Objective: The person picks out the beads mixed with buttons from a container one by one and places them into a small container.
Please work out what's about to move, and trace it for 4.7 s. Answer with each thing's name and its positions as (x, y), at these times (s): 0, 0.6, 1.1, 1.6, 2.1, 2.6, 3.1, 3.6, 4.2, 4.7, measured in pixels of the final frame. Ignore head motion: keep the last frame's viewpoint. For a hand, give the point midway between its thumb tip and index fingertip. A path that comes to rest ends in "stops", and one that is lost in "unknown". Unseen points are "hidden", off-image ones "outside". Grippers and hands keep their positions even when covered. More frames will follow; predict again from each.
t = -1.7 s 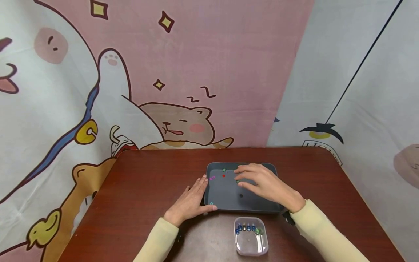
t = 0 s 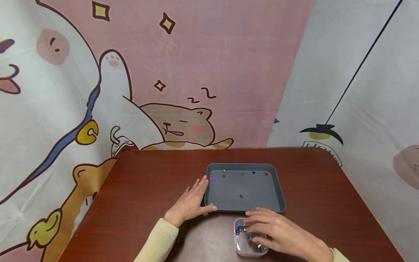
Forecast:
right hand: (253, 238) (243, 192) (231, 175) (228, 172) (226, 173) (228, 176) stops

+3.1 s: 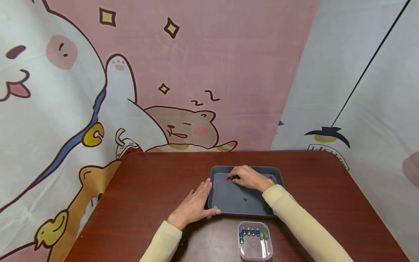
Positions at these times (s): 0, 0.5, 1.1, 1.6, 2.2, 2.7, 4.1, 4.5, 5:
green glass bead: (232, 178) (232, 179) (231, 179) (230, 178) (232, 174) (235, 172) (250, 196) (254, 206) (257, 220)
right hand: (234, 180) (234, 181) (234, 180) (234, 179) (235, 175) (238, 174) (255, 198) (259, 209) (260, 223)

